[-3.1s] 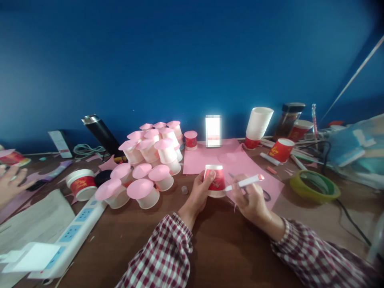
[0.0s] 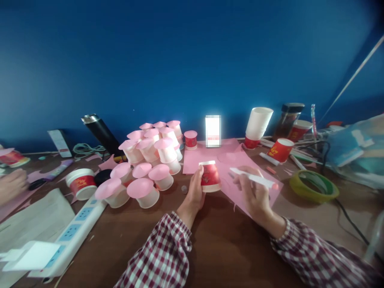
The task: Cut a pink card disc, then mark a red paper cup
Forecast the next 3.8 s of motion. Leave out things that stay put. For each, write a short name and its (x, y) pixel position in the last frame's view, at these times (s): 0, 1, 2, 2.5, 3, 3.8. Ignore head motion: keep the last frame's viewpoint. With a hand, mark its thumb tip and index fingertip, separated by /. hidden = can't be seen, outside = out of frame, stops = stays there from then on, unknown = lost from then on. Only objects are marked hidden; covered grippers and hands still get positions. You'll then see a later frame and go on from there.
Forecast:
red paper cup: (209, 176) (210, 176) (210, 175) (207, 174) (207, 174) (218, 175)
white marker with pink end: (253, 178) (232, 182) (233, 180) (232, 181) (229, 182) (242, 178)
left hand: (202, 166)/(209, 171) (203, 170)/(207, 168) (205, 171)/(207, 169) (200, 169)/(207, 169) (199, 170)/(207, 170) (208, 172)/(210, 165)
right hand: (242, 175)/(237, 172) (223, 184)/(224, 171) (229, 180)/(226, 168) (228, 182)/(225, 169) (222, 186)/(222, 171) (233, 174)/(232, 167)

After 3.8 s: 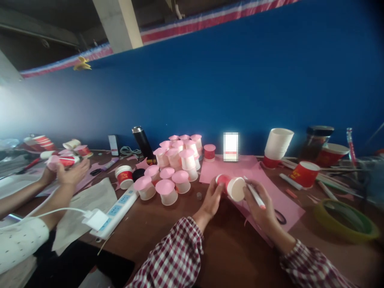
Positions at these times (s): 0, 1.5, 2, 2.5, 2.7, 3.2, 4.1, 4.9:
red paper cup: (231, 187) (230, 181) (229, 182) (230, 181) (233, 178) (230, 180) (222, 179) (223, 182)
left hand: (222, 183)/(225, 177) (228, 184)/(232, 182) (230, 191)/(221, 175) (229, 191)/(218, 172) (230, 188)/(219, 175) (228, 185)/(225, 179) (215, 178)/(223, 180) (214, 177)/(222, 179)

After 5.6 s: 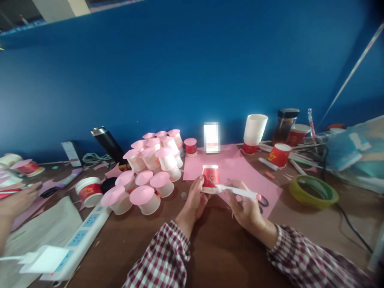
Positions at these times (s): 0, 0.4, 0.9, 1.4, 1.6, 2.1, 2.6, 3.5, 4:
left hand: (203, 175)/(209, 176) (207, 176)/(214, 178) (208, 177)/(212, 177) (207, 178)/(212, 177) (207, 178)/(213, 177) (209, 177)/(215, 178) (207, 177)/(212, 178) (210, 180)/(214, 176) (211, 180)/(216, 176)

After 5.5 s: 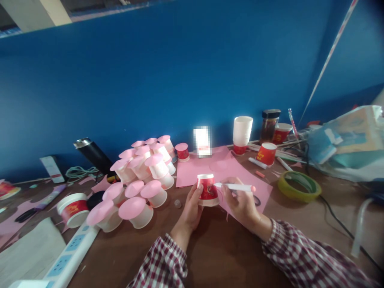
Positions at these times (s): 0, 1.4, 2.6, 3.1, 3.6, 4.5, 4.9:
white marker with pink end: (235, 186) (236, 184) (236, 190) (230, 196) (229, 199) stops
right hand: (223, 186)/(222, 187) (225, 184)/(223, 185) (222, 189)/(221, 187) (219, 194)/(217, 192) stops

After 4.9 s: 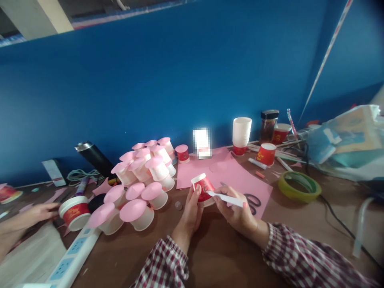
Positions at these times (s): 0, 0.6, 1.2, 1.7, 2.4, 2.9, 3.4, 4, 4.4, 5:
right hand: (217, 196)/(215, 195) (218, 194)/(217, 193) stops

